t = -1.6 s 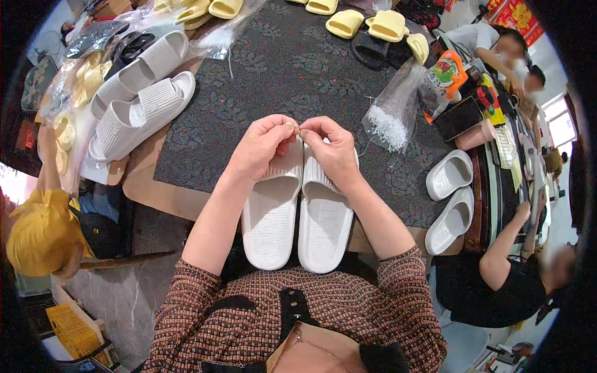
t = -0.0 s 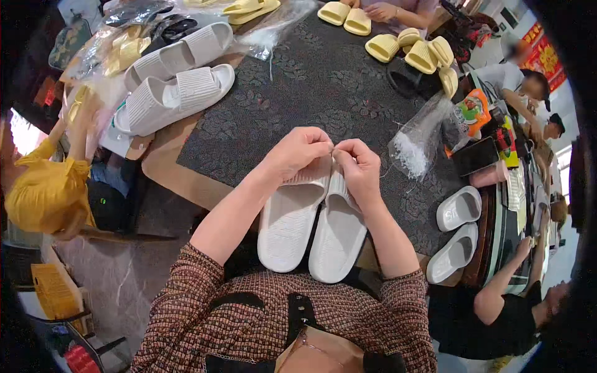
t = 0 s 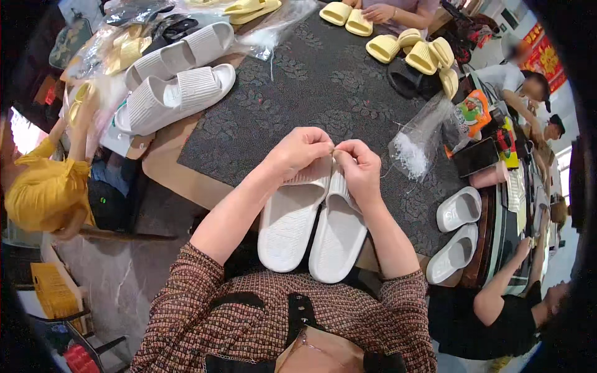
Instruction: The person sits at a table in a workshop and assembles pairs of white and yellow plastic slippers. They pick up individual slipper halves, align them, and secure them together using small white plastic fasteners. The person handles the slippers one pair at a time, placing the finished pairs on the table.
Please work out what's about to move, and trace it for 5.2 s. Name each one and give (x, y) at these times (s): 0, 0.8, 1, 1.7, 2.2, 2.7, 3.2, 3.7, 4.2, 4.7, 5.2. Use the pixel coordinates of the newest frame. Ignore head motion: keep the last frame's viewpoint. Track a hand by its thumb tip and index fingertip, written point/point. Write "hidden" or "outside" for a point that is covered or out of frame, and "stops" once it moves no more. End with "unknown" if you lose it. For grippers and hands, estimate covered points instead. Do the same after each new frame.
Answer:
white ribbed slipper: (291, 209) (291, 209) (298, 194) (477, 214) (475, 202) (475, 202) (475, 202) hidden hidden hidden hidden
white ribbed slipper: (340, 222) (350, 210) (349, 209) (473, 257) (482, 248) (482, 248) (482, 248) hidden hidden hidden hidden
white ribbed slipper: (154, 105) (159, 102) (155, 103) (194, 120) (264, 155) (271, 170) (288, 159) (284, 154) (304, 170) stops
white ribbed slipper: (196, 91) (195, 88) (191, 89) (247, 107) (333, 168) (364, 177) (356, 180) stops
thin white plastic fastener: hidden hidden hidden hidden hidden hidden hidden (399, 160) (283, 252) (309, 218) (330, 221)
left hand: (331, 147)/(330, 151) (148, 102)/(131, 92) (137, 102)/(126, 96) (133, 131)/(148, 120) (217, 156)/(218, 137) (237, 128)/(243, 117) (283, 148)/(290, 129) (266, 172)/(267, 153) (305, 215)/(314, 196) (307, 219)/(315, 215) (297, 196)/(307, 197)
right hand: (338, 152)/(336, 151) (336, 231)/(333, 208) (321, 223)/(319, 203) (498, 238)/(503, 229) (386, 179)/(383, 171) (411, 134)/(409, 117) (405, 169)/(400, 161) (400, 170)/(398, 166) (306, 230)/(304, 221) (316, 213)/(315, 202) (358, 230)/(357, 219)

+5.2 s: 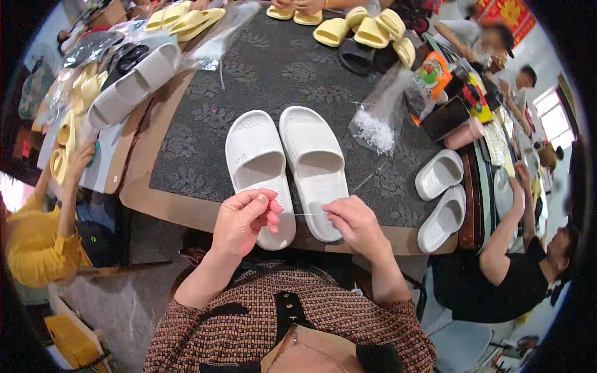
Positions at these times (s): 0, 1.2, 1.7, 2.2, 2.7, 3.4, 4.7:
white ribbed slipper: (258, 175) (258, 177) (259, 176) (259, 176) (260, 177) (260, 177) (267, 200)
white ribbed slipper: (314, 171) (312, 168) (314, 169) (320, 197) stops
thin white plastic fastener: (300, 214) (300, 171) (302, 175) (321, 116) (312, 102) (267, 101) (289, 119)
left hand: (261, 196)/(273, 195) (284, 191)/(269, 160) (300, 185)/(274, 156) (301, 177)/(274, 155) (300, 178)/(275, 154) (300, 177)/(275, 154) (284, 120)/(286, 122)
right hand: (333, 216)/(329, 206) (314, 176)/(310, 169) (322, 175)/(315, 161) (326, 116)/(329, 115) (315, 102)/(321, 98) (273, 102)/(272, 99) (294, 120)/(293, 113)

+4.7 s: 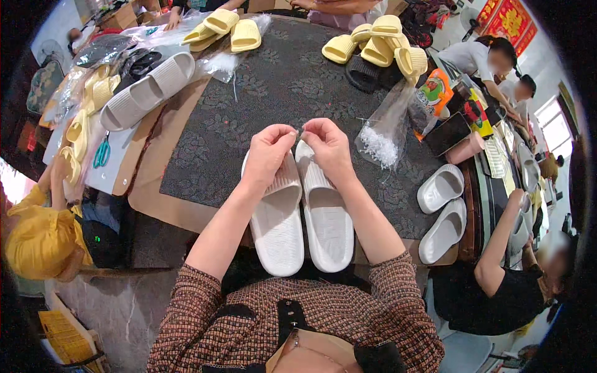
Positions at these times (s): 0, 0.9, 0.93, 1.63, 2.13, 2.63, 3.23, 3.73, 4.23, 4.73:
thin white plastic fastener: (299, 132) (292, 143) (292, 143) (290, 143) (294, 138) (293, 138) (294, 137) (296, 138) (296, 142) (300, 147)
left hand: (295, 133)/(297, 135) (286, 140)/(287, 145) (286, 140)/(287, 145) (285, 141)/(287, 145) (287, 138)/(288, 140) (291, 137)/(291, 137) (290, 137)/(290, 137) (292, 140)/(292, 139) (294, 143)/(295, 143) (298, 147)/(298, 147)
right hand: (304, 134)/(304, 127) (299, 143)/(298, 141) (299, 144)/(298, 142) (299, 146)/(298, 142) (302, 142)/(301, 138) (299, 145)/(300, 143) (299, 145)/(300, 143) (301, 145)/(301, 143) (300, 144)/(301, 142) (304, 149)/(304, 148)

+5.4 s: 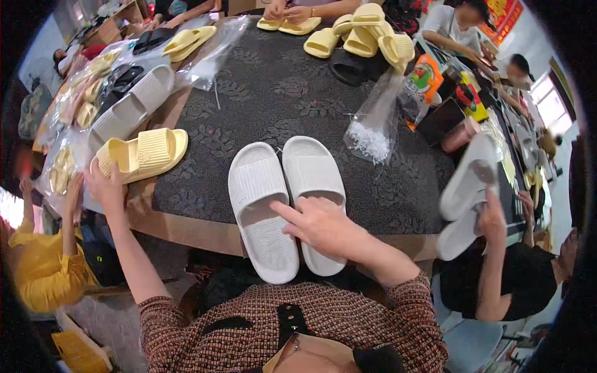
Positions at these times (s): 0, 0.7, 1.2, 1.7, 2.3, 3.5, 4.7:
white ribbed slipper: (261, 210) (387, 199) (431, 190) stops
white ribbed slipper: (315, 200) (429, 193) (458, 221) stops
yellow ribbed slipper: (121, 160) (120, 169) (208, 153) (176, 189) (249, 180) (248, 175) (256, 192)
yellow ribbed slipper: (156, 151) (156, 159) (279, 178) (349, 183) (306, 196) stops
thin white plastic fastener: hidden hidden hidden hidden (358, 144) (373, 190) (292, 226)
left hand: (112, 163)/(94, 158) (108, 172)/(90, 168) (193, 173)/(165, 146) (145, 195)/(131, 164) (249, 194)/(257, 170) (278, 193)/(279, 171) (249, 224)/(252, 221)
right hand: (288, 235)/(284, 210) (420, 202)/(423, 204) (327, 190)/(319, 175) (411, 180)/(403, 161) (364, 144)/(363, 142) (379, 199)/(383, 190) (339, 235)/(334, 228)

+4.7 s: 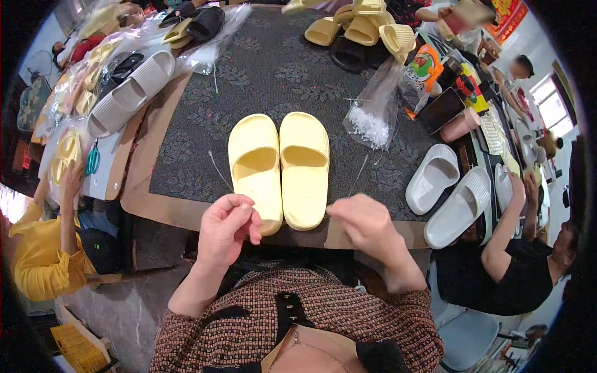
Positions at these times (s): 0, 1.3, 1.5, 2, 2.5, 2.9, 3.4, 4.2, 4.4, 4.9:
yellow ribbed slipper: (304, 170) (305, 169) (305, 169) (309, 185) stops
thin white plastic fastener: (291, 207) (289, 170) (291, 172) (296, 163) (318, 118) (276, 104) (300, 98) (292, 116) (293, 118) (291, 122)
left hand: (247, 204)/(251, 201) (280, 178)/(266, 153) (287, 183)/(271, 151) (294, 179)/(273, 156) (296, 180)/(273, 154) (294, 180)/(273, 152) (278, 166)/(272, 152) (288, 118)/(290, 117) (288, 118)/(292, 118) (283, 120)/(290, 126)
right hand: (339, 218)/(334, 210) (306, 179)/(300, 169) (306, 182)/(304, 176) (311, 176)/(305, 166) (320, 116)/(324, 117) (280, 106)/(280, 105) (305, 90)/(304, 89) (298, 123)/(298, 118) (298, 124)/(298, 121) (296, 128)/(296, 127)

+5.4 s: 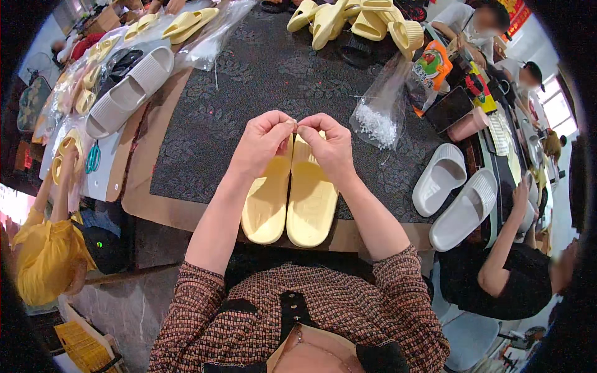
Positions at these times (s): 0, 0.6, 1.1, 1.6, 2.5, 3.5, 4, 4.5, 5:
yellow ribbed slipper: (266, 185) (266, 185) (266, 185) (266, 185) (441, 172) (449, 178) stops
yellow ribbed slipper: (312, 188) (312, 188) (312, 188) (312, 188) (468, 191) (471, 206) stops
light grey ribbed slipper: (113, 107) (113, 107) (113, 107) (113, 107) (113, 107) (125, 100) (221, 127) (209, 134) (243, 147)
light grey ribbed slipper: (150, 73) (150, 73) (150, 73) (150, 73) (150, 73) (167, 69) (310, 109) (356, 128) (302, 162)
thin white plastic fastener: (296, 124) (300, 128) (299, 134) (296, 108) hidden hidden hidden hidden hidden
left hand: (291, 123)/(294, 129) (296, 127)/(296, 133) (296, 134)/(293, 137) (254, 114)/(257, 102) (230, 121)/(235, 115) (119, 105)/(118, 107) (181, 128)/(190, 130) (147, 145)/(152, 143) (214, 107)/(215, 90)
right hand: (301, 129)/(299, 128) (303, 132)/(302, 131) (302, 136)/(301, 136) (312, 157)/(306, 144) (465, 178)/(468, 170) (376, 167)/(375, 160) (354, 142)/(347, 117) (413, 133)/(401, 130) (360, 95)/(352, 91)

